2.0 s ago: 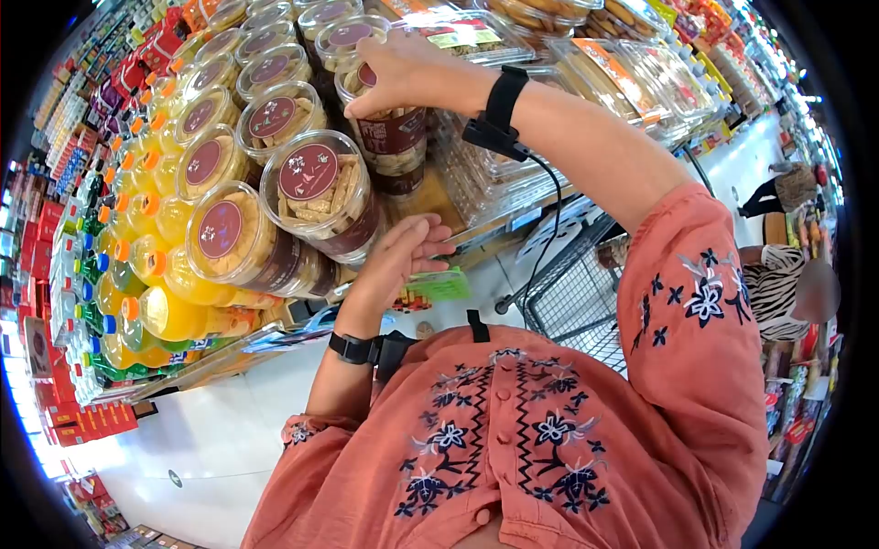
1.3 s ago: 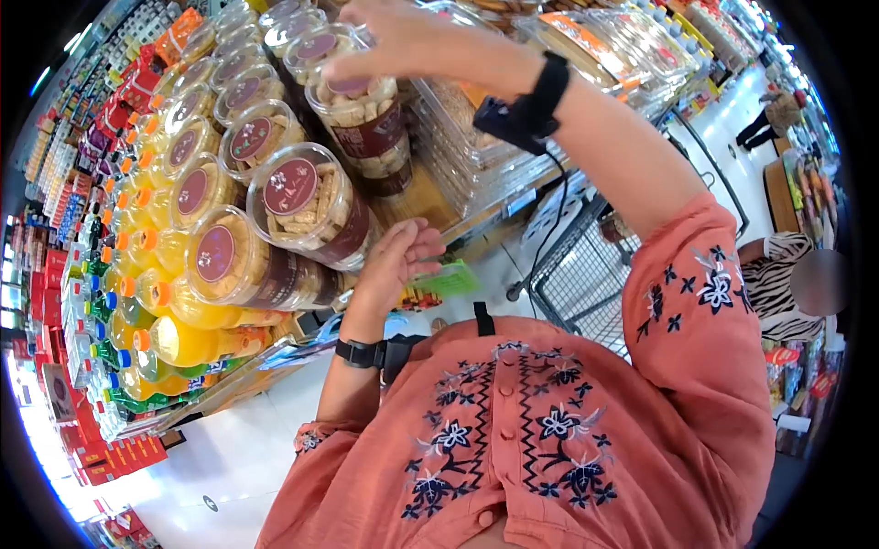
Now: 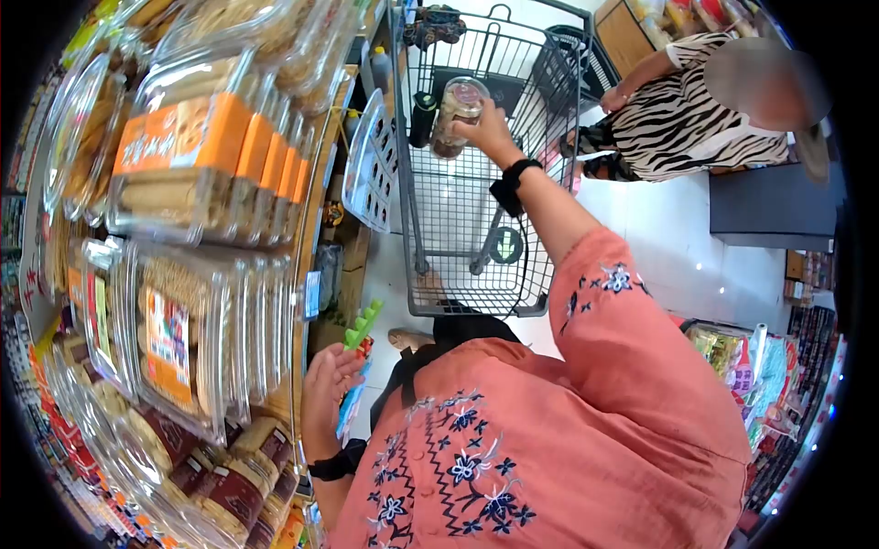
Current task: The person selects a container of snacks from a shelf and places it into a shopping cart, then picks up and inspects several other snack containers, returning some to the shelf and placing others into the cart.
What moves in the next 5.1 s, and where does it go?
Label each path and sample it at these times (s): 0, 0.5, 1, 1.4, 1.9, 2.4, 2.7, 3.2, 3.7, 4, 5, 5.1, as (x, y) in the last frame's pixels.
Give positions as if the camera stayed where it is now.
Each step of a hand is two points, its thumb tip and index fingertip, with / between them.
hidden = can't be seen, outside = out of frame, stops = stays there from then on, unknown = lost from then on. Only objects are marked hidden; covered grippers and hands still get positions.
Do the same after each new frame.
clear tub of sesame cookies with maroon label: (460, 108) (459, 111) (462, 109) (462, 133) (383, 296) (229, 539) outside (202, 539) (198, 547) (193, 541) (180, 541) (178, 537)
left hand: (327, 353)/(342, 347) (335, 328)/(349, 329) (335, 323)/(349, 325) (335, 336)/(350, 332) (320, 382)/(338, 356) outside/(248, 470) outside/(197, 492) (217, 534)/(199, 481) (214, 531)/(202, 487) (211, 527)/(198, 483) outside/(194, 500) outside/(193, 498)
right hand: (450, 129)/(482, 101) (444, 111)/(464, 77) (453, 109)/(473, 82) (461, 132)/(477, 94) (442, 305)/(368, 160) outside unknown

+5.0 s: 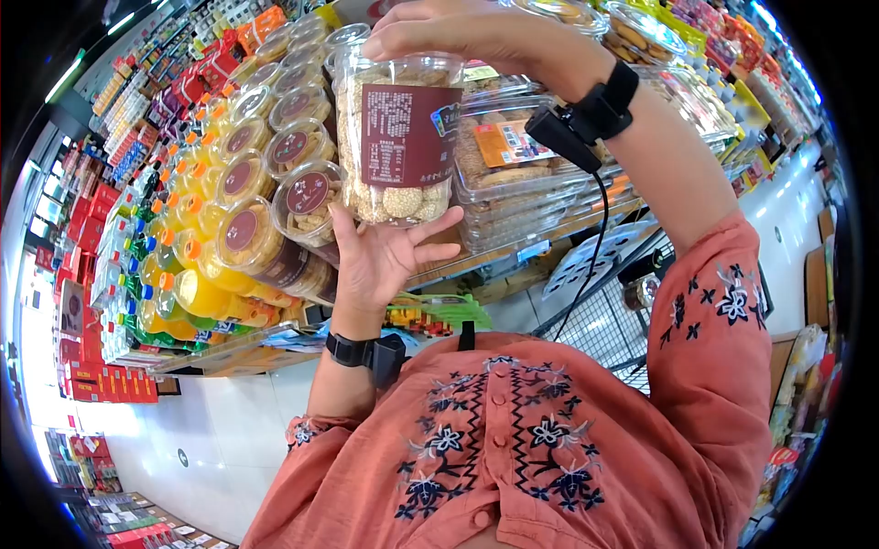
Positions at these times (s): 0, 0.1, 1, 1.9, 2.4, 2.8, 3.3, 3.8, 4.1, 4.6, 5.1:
clear tub of sesame cookies with maroon label: (398, 137) (399, 137) (399, 143) (405, 155) (404, 163) (405, 166) (407, 209) (421, 208) (420, 205) (403, 201) (410, 195)
left hand: (322, 204)/(409, 169) (324, 205)/(407, 169) (321, 201)/(418, 174) (333, 212)/(407, 185) (384, 234)/(389, 186) (358, 220)/(385, 184) (346, 215)/(397, 191) (366, 237)/(422, 216) (360, 236)/(413, 210) (349, 219)/(425, 216) (354, 216)/(423, 201)
right hand: (372, 57)/(366, 61) (365, 57)/(362, 66) (344, 45)/(369, 64) (383, 79)/(379, 75) (411, 117)/(398, 68) (424, 160)/(390, 63) (409, 262)/(343, 157) (414, 227)/(410, 129) (400, 201)/(437, 120) (392, 214)/(398, 122) (383, 181)/(405, 119)

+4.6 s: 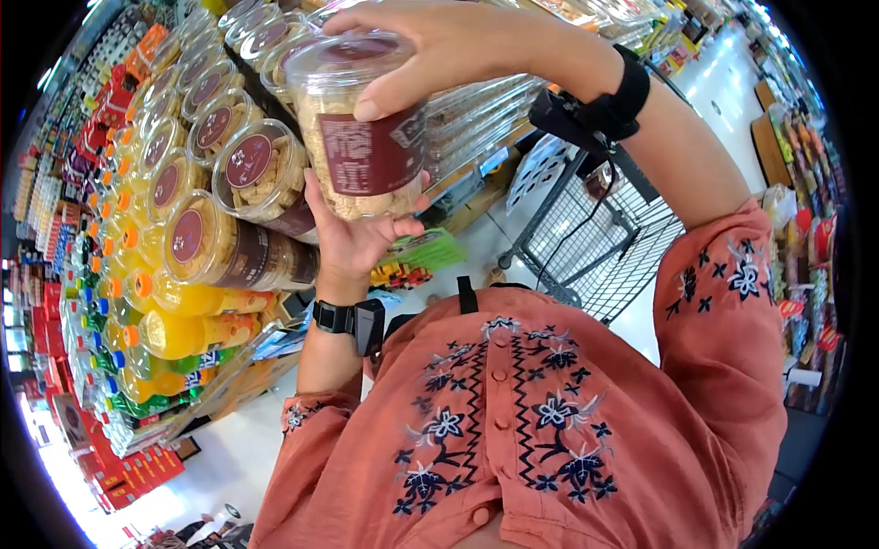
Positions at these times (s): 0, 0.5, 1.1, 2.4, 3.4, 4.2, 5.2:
clear tub of sesame cookies with maroon label: (363, 126) (367, 121) (366, 126) (361, 149) (368, 164) (379, 165) (379, 165)
left hand: (303, 173)/(386, 143) (310, 162)/(379, 128) (308, 165)/(393, 136) (348, 192)/(396, 187) (352, 198)/(382, 186) (357, 211)/(377, 208) (340, 246)/(318, 242)
right hand: (370, 123)/(338, 41) (339, 103)/(338, 46) (328, 67)/(351, 53) (365, 169)/(324, 101) (391, 182)/(335, 139) (372, 186)/(338, 151) (417, 217)/(412, 192)

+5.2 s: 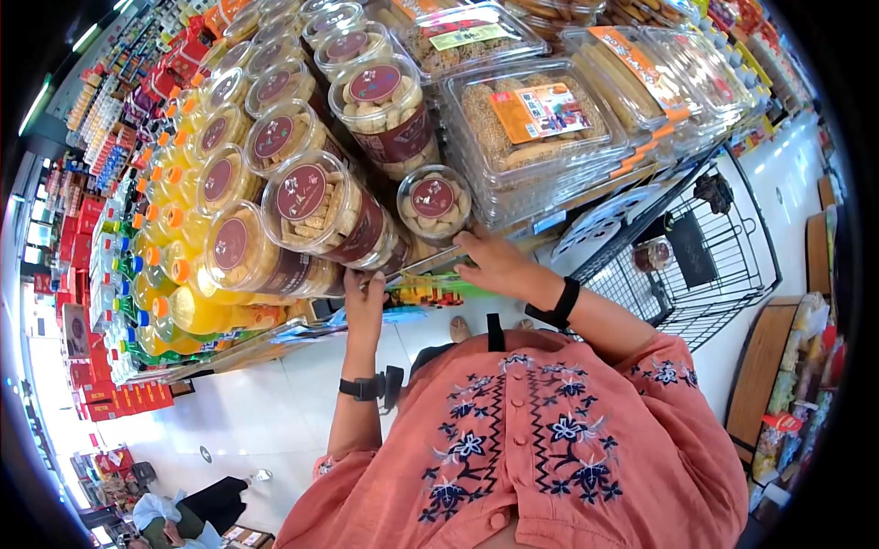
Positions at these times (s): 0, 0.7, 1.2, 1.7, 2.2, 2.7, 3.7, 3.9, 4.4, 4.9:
clear tub of sesame cookies with maroon label: (652, 255) (652, 255) (652, 255) (652, 255) (652, 255) (652, 255) (657, 248) (653, 254) (685, 268) (676, 281)
left hand: (378, 274)/(359, 261) (381, 274)/(360, 256) (341, 264)/(345, 241) (344, 262)/(348, 241) (418, 285)/(425, 276) (553, 291)/(545, 291) (581, 285)/(564, 296) (582, 284)/(563, 296) (603, 269)/(591, 275) (628, 237)/(652, 260)
right hand: (459, 268)/(460, 242) (461, 275)/(459, 244) (460, 279)/(455, 254) (450, 285)/(448, 263) (474, 283)/(475, 261) (615, 291)/(612, 286) (647, 248)/(672, 244) (648, 254)/(669, 252) (690, 273)/(709, 260) (701, 309)/(727, 241)

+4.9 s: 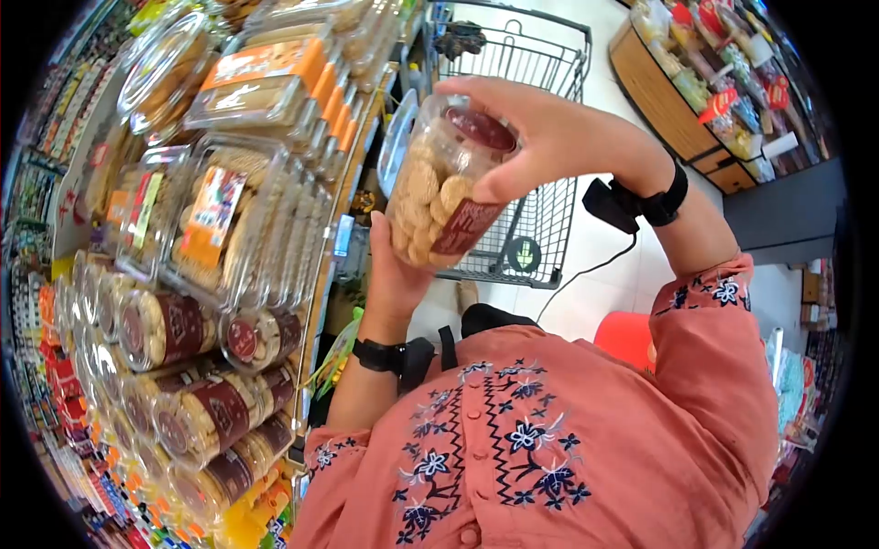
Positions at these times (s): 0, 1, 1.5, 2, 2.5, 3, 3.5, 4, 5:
clear tub of sesame cookies with maroon label: (450, 183) (261, 372) (242, 368) (235, 353) (251, 336) (231, 351) (223, 364) (220, 369) (226, 374)
left hand: (367, 207)/(425, 182) (235, 402)/(275, 337) (224, 413)/(260, 339) (228, 404)/(262, 325) (246, 396)/(286, 318) (230, 395)/(263, 325) (226, 398)/(251, 329) (228, 401)/(248, 334) (236, 399)/(247, 343)
right hand: (486, 188)/(445, 91) (218, 369)/(162, 288) (169, 366)/(165, 280) (155, 347)/(153, 279) (176, 311)/(183, 269) (159, 339)/(163, 283) (172, 382)/(149, 305) (175, 401)/(147, 307) (188, 403)/(156, 332)

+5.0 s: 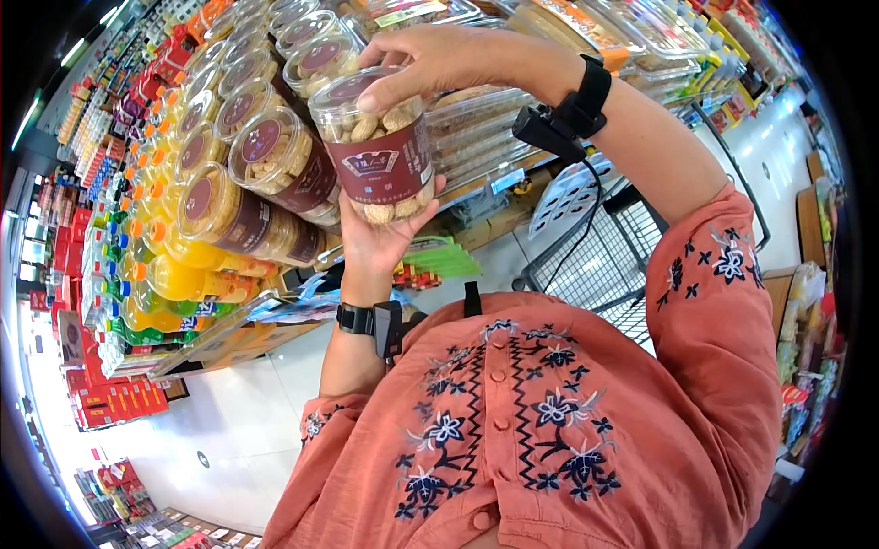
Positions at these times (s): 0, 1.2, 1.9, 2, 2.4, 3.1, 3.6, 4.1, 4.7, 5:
clear tub of sesame cookies with maroon label: (376, 145) (381, 157) (412, 174) (409, 166) (357, 131) (355, 128) (350, 124) (351, 120) (357, 124) (357, 124)
left hand: (347, 173)/(401, 152) (349, 172)/(386, 149) (355, 178)/(393, 148) (357, 178)/(395, 151) (334, 201)/(390, 191) (347, 207)/(393, 201) (343, 196)/(388, 194) (343, 181)/(385, 185) (349, 206)/(380, 209) (349, 195)/(372, 189)
right hand: (365, 112)/(371, 68) (420, 190)/(367, 100) (443, 215)/(369, 128) (434, 206)/(360, 122) (361, 143)/(322, 71) (346, 140)/(329, 77) (353, 146)/(329, 83) (355, 143)/(329, 78) (397, 118)/(387, 65) (464, 124)/(460, 91)

